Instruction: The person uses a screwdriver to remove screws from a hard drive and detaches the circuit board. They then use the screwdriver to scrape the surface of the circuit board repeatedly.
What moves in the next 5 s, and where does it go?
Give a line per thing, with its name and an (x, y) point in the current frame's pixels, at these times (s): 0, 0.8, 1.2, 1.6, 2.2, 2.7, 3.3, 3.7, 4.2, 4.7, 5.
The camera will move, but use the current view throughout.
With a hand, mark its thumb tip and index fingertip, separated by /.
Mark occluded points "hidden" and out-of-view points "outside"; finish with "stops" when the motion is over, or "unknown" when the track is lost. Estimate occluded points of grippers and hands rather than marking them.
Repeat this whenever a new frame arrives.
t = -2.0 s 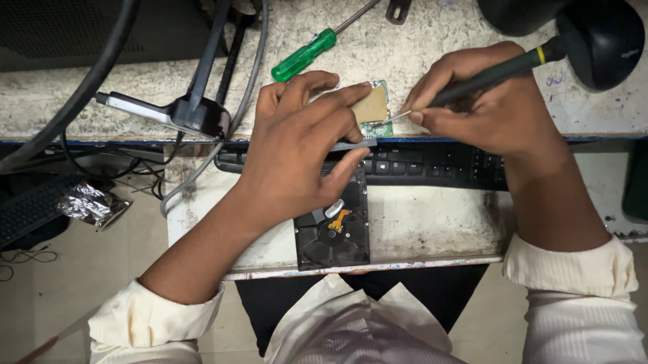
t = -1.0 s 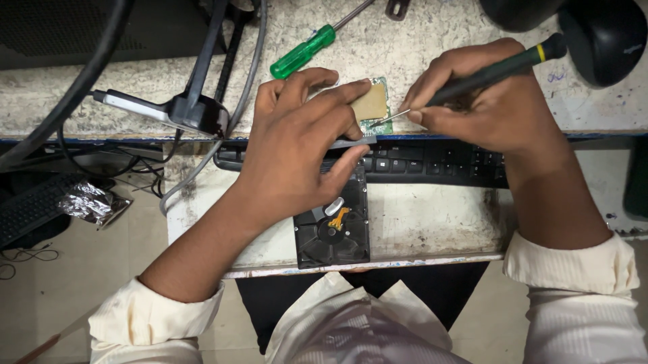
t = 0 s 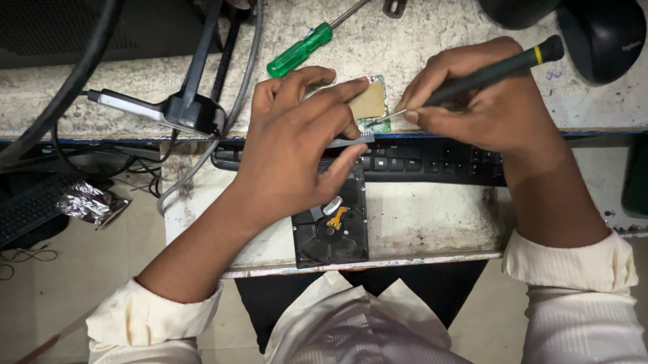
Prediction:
black and green precision screwdriver: (476, 79) (477, 76) (475, 77) (475, 74) (475, 88) (485, 97) stops
left hand: (357, 152)/(348, 133) (358, 153)/(349, 131) (360, 154)/(367, 112) (359, 153)/(367, 111) (359, 153)/(364, 117) (359, 153)/(370, 108) (359, 153)/(363, 119) (360, 154)/(369, 113) (359, 153)/(364, 119) stops
right hand: (413, 113)/(419, 104) (417, 105)/(422, 100) (414, 107)/(419, 103) (413, 106)/(419, 101) (407, 114)/(414, 106) (410, 122)/(431, 116) stops

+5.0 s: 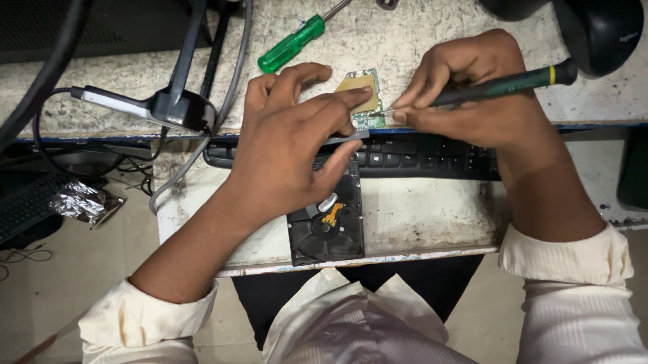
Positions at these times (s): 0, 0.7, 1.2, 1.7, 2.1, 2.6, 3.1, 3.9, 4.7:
black and green precision screwdriver: (480, 91) (480, 91) (482, 95) (478, 105) stops
left hand: (354, 148)/(356, 115) (356, 148)/(359, 113) (355, 148)/(355, 119) (353, 148)/(366, 101) (351, 147)/(358, 111) (354, 147)/(362, 108) (354, 148)/(359, 110) (355, 146)/(355, 117) (354, 149)/(354, 120)

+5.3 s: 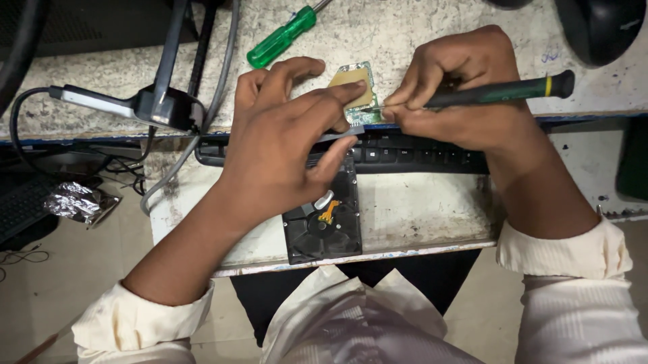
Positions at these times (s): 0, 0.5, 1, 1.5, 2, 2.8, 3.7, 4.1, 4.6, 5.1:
black and green precision screwdriver: (476, 96) (484, 69) (483, 38) (423, 38) (426, 37) (430, 39) stops
left hand: (347, 144)/(347, 114) (347, 144)/(350, 109) (346, 145)/(339, 132) (344, 138)/(340, 129) (343, 141)/(340, 131) (343, 147)/(339, 135) (346, 148)/(336, 137) stops
right hand: (396, 115)/(424, 111) (396, 88)/(425, 80) (407, 62)/(406, 53) (378, 88)/(380, 80) (376, 89)/(384, 84) (376, 92)/(390, 83) stops

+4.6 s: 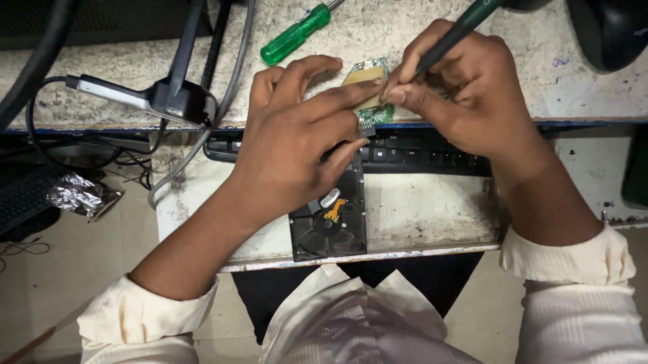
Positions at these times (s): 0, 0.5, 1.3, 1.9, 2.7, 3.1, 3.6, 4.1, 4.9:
black and green precision screwdriver: (451, 38) (450, 37) (450, 42) (450, 45) (454, 40) (453, 41) (456, 42) (457, 43) (481, 23)
right hand: (393, 89)/(408, 86) (394, 89)/(409, 84) (391, 91)/(406, 89) (390, 93)/(404, 87) (397, 91)/(413, 80) (393, 90)/(408, 82) (400, 92)/(415, 80) (398, 93)/(414, 84) (431, 62)/(453, 52)

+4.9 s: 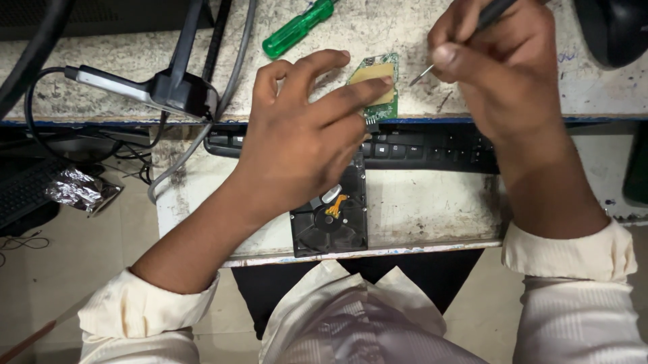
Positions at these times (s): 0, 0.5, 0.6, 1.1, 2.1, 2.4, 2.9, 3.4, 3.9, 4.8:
black and green precision screwdriver: (488, 14) (477, 25) (472, 27) (464, 33) (464, 33) (463, 34) (464, 34) (463, 34) (464, 33) (460, 24)
left hand: (354, 136)/(353, 129) (358, 141)/(356, 128) (360, 141)/(357, 127) (357, 142)/(357, 127) (358, 140)/(356, 128) (358, 141)/(356, 129) (357, 142)/(357, 129) (359, 142)/(355, 130) (358, 142)/(354, 130) (367, 142)/(363, 115)
right hand: (436, 55)/(458, 44) (420, 71)/(444, 61) (413, 77)/(436, 63) (404, 84)/(422, 70) (405, 84)/(424, 74) (404, 84)/(424, 74) (404, 84)/(426, 81) (404, 86)/(426, 82) (402, 82)/(424, 79) (427, 54)/(416, 64)

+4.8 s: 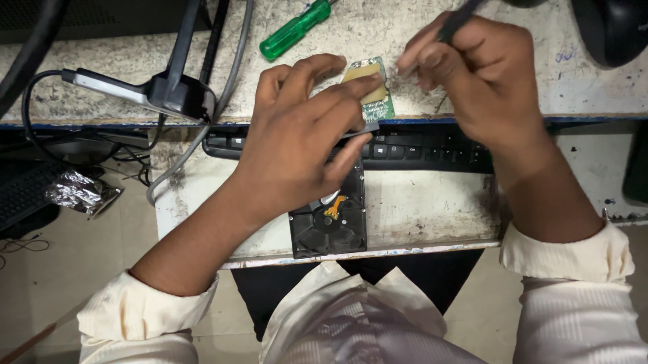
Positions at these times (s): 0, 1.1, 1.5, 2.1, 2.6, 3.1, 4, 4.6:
black and green precision screwdriver: (456, 22) (437, 33) (433, 34) (438, 36) (441, 39) (439, 40) (450, 27) (448, 32)
left hand: (364, 141)/(360, 114) (363, 141)/(363, 102) (360, 140)/(356, 110) (363, 140)/(368, 90) (362, 141)/(363, 102) (362, 141)/(360, 106) (358, 138)/(351, 130) (358, 139)/(353, 127)
right hand: (423, 53)/(412, 63) (386, 83)/(393, 79) (384, 87)/(391, 81) (383, 89)/(392, 84) (387, 89)/(393, 85) (387, 90)/(390, 86) (410, 78)/(409, 75) (404, 80)/(404, 81)

